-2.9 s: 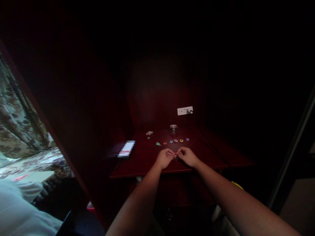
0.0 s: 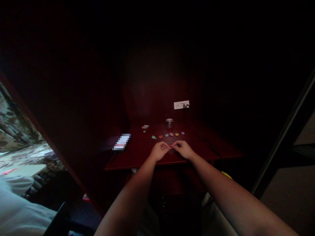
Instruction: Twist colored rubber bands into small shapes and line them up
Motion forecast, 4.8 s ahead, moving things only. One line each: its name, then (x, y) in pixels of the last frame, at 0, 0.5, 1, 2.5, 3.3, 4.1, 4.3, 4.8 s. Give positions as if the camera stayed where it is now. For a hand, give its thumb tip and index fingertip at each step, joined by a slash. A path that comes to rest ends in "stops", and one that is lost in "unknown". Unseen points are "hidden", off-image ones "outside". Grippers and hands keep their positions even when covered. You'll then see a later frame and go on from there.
salmon pink rubber band: (171, 147) (171, 147) (171, 147) (171, 146) (159, 133) (161, 136) stops
green rubber band: (144, 131) (144, 131) (144, 131) (144, 131) (144, 131) (144, 131) (145, 131) (153, 135)
left hand: (170, 148)/(169, 148) (171, 148)/(170, 148) (170, 148)/(169, 149) (169, 146)/(169, 148) (158, 133)/(157, 133) (144, 131)/(144, 131) (145, 134)/(145, 134) (152, 135)/(153, 134)

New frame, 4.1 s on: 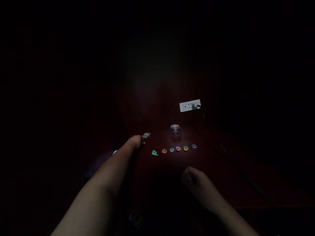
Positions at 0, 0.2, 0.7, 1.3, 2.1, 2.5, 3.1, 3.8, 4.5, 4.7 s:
green rubber band: (144, 143) (144, 142) (152, 151) (172, 171) (174, 171) (173, 171) (173, 172) stops
left hand: (143, 143)/(143, 142) (145, 146)/(145, 146) (152, 152)/(153, 150) (171, 171)/(169, 168) (173, 174)/(174, 169) (173, 173)/(173, 172) (172, 174)/(172, 172) (172, 171)/(172, 174) (175, 175)/(174, 174) (176, 176)/(174, 172)
right hand: (183, 178)/(186, 184) (183, 178)/(186, 183) (180, 178)/(181, 180) (172, 171)/(172, 172) (175, 172)/(175, 171) stops

